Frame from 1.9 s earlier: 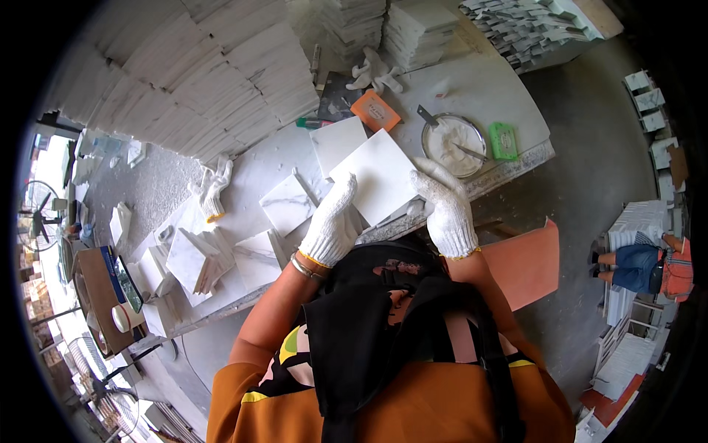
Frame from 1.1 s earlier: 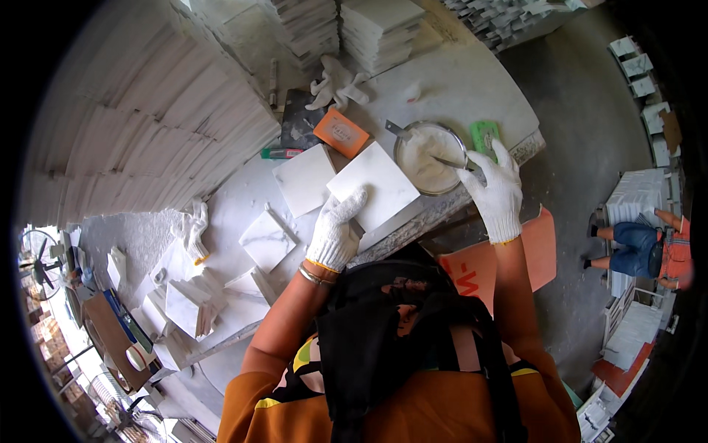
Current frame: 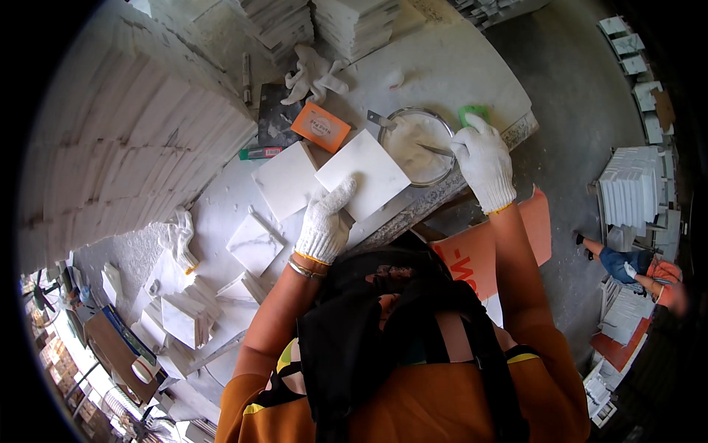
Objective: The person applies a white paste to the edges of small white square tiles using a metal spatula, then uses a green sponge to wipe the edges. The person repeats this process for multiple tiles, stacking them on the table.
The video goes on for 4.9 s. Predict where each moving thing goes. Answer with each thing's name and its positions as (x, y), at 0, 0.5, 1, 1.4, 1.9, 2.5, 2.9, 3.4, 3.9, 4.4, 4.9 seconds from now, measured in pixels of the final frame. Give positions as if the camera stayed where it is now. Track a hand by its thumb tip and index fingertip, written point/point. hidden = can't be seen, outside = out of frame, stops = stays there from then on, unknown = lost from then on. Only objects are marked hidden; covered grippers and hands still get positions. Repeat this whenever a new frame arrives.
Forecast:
white square marble tile: (363, 175) (369, 179) (375, 174) stops
flat metal spatula blade: (439, 151) (435, 149) (439, 147) (427, 147) (429, 146) (429, 147) (424, 153) (433, 148) (423, 146) stops
left hand: (349, 182)/(349, 165) (356, 184)/(357, 169) (365, 180)/(366, 162) stops
right hand: (456, 144)/(461, 139) (444, 150)/(450, 144) (453, 151)/(451, 145) (439, 150)/(436, 144) (449, 154)/(442, 147) (449, 158)/(444, 144) (447, 161)/(439, 150) (454, 157)/(447, 146) (438, 150)/(432, 142) (444, 158)/(437, 148) (448, 161)/(443, 147)

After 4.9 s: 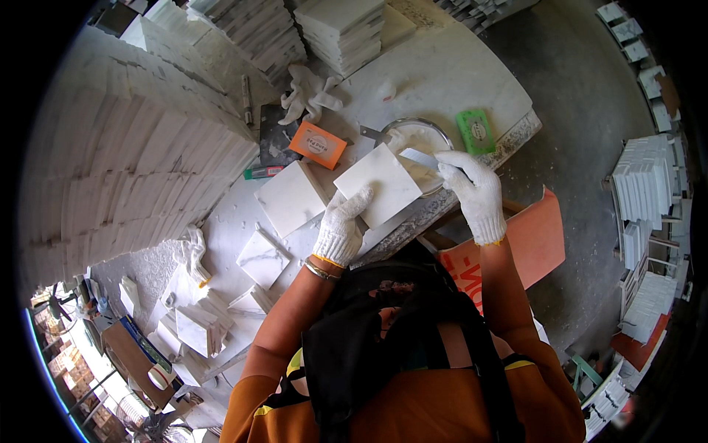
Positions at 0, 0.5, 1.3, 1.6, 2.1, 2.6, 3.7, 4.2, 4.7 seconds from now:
white square marble tile: (378, 185) (378, 185) (376, 184) (374, 189) (362, 191) (354, 195) (331, 218) stops
flat metal spatula blade: (420, 158) (418, 166) (437, 172) stops
small white squeeze bottle: (388, 90) (388, 90) (388, 90) (388, 90) (388, 89) (435, 155) (398, 211) (392, 207) (392, 212)
left hand: (366, 191)/(368, 174) (364, 191)/(368, 175) (364, 190)/(366, 173) (361, 195)/(362, 177) (349, 200)/(350, 180) (342, 204)/(345, 182) (315, 229)/(315, 204) stops
right hand: (445, 169)/(439, 155) (444, 171)/(436, 160) (445, 145)/(454, 132) (402, 103)/(408, 80) (383, 94)/(385, 86) (423, 174)/(433, 144) (403, 224)/(403, 190) stops

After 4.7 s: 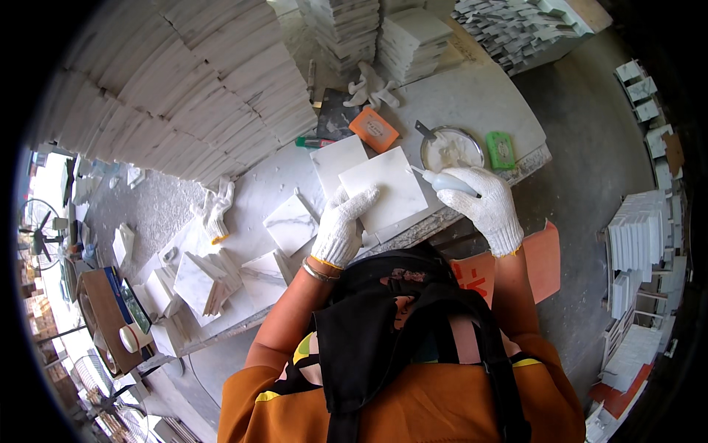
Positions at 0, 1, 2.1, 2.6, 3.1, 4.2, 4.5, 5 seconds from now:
white square marble tile: (384, 187) (385, 188) (382, 188) (377, 184) (368, 182) (409, 172) (412, 162) (426, 157)
flat metal spatula blade: (473, 169) (473, 169) (473, 169) (473, 169) (473, 169) (477, 166) (473, 171) (480, 152)
small white squeeze bottle: (445, 182) (445, 183) (482, 130) (440, 102) (434, 102) stops
left hand: (372, 191)/(373, 176) (372, 192)/(373, 177) (369, 191)/(370, 176) (363, 190)/(360, 174) (357, 186)/(353, 169) (402, 170)/(404, 164) (409, 158)/(408, 151) (428, 153)/(426, 146)
right hand: (445, 196)/(448, 172) (445, 196)/(449, 172) (480, 141)/(484, 128) (434, 109)/(438, 101) (455, 125)/(457, 117) (482, 176)/(481, 167) (475, 176)/(470, 171) (484, 167)/(482, 160)

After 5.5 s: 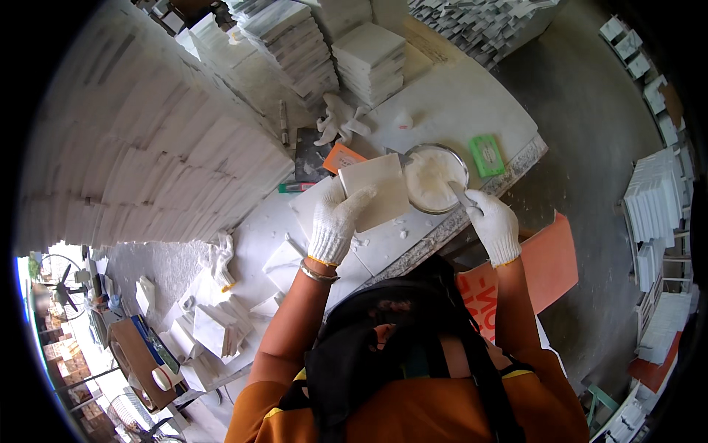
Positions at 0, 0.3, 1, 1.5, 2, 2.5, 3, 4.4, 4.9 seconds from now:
white square marble tile: (375, 192) (333, 202) (338, 207) (328, 212) (332, 211) stops
flat metal spatula blade: (461, 195) (463, 196) (464, 179) (422, 177) (338, 215) (375, 224) (398, 231) (381, 184) (341, 179)
left hand: (368, 190)/(370, 179) (325, 200)/(326, 190) (327, 205)/(308, 189) (340, 205)/(334, 190) (365, 211)/(379, 211) (337, 194)/(327, 173) (354, 188)/(337, 174) (330, 193)/(318, 177) (327, 197)/(307, 180)
right hand: (471, 206)/(470, 192) (473, 211)/(474, 198) (479, 193)/(484, 187) (438, 197)/(435, 189) (371, 240)/(364, 200) (410, 246)/(406, 218) (413, 242)/(413, 238) (402, 192)/(391, 185) (363, 179)/(350, 170)

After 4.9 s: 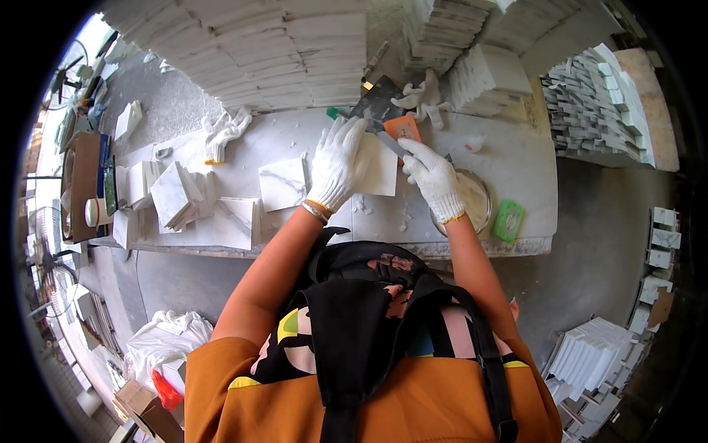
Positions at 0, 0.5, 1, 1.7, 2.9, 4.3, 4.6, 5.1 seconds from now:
white square marble tile: (370, 165) (371, 165) (373, 167) (372, 166) (365, 165) (367, 152) stops
flat metal spatula blade: (393, 145) (391, 145) (382, 183) (392, 160) (424, 221) (378, 133) (343, 140) (369, 151)
left hand: (367, 149)/(362, 122) (364, 145)/(363, 132) (364, 147)/(363, 135) (362, 145)/(361, 134) (389, 194)/(387, 147) (362, 159)/(361, 143) (363, 161)/(363, 135) (361, 158)/(361, 144)
right hand: (408, 160)/(401, 143) (407, 162)/(401, 146) (402, 195)/(395, 179) (409, 172)/(404, 156) (430, 243)/(434, 217) (407, 137)/(397, 123) (366, 134)/(354, 123) (394, 145)/(381, 137)

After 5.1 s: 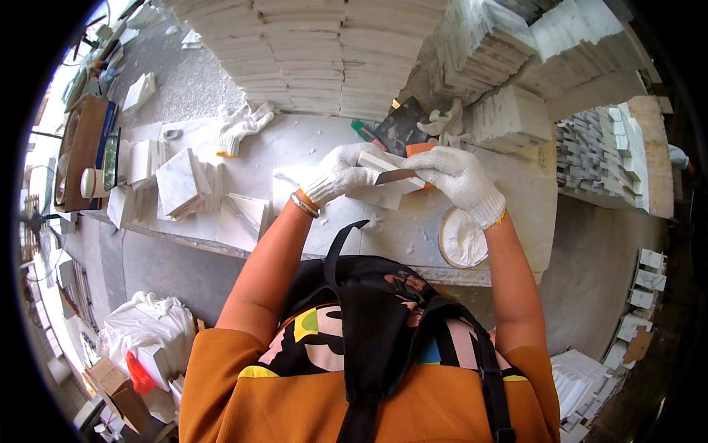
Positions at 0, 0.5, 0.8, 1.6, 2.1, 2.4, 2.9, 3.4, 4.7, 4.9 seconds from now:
flat metal spatula blade: (395, 175) (372, 159) (402, 179) (382, 163) (391, 169) (407, 181) (418, 188) (412, 175) (432, 166) (421, 162)
right hand: (421, 174)/(408, 163) (398, 160)/(386, 146) (425, 179)/(413, 167) (410, 165)/(398, 152) (418, 172)/(406, 161) (430, 182)/(418, 172) (441, 184)/(431, 175) (427, 177)/(422, 168) (452, 174)/(448, 167) (448, 173)/(443, 163)

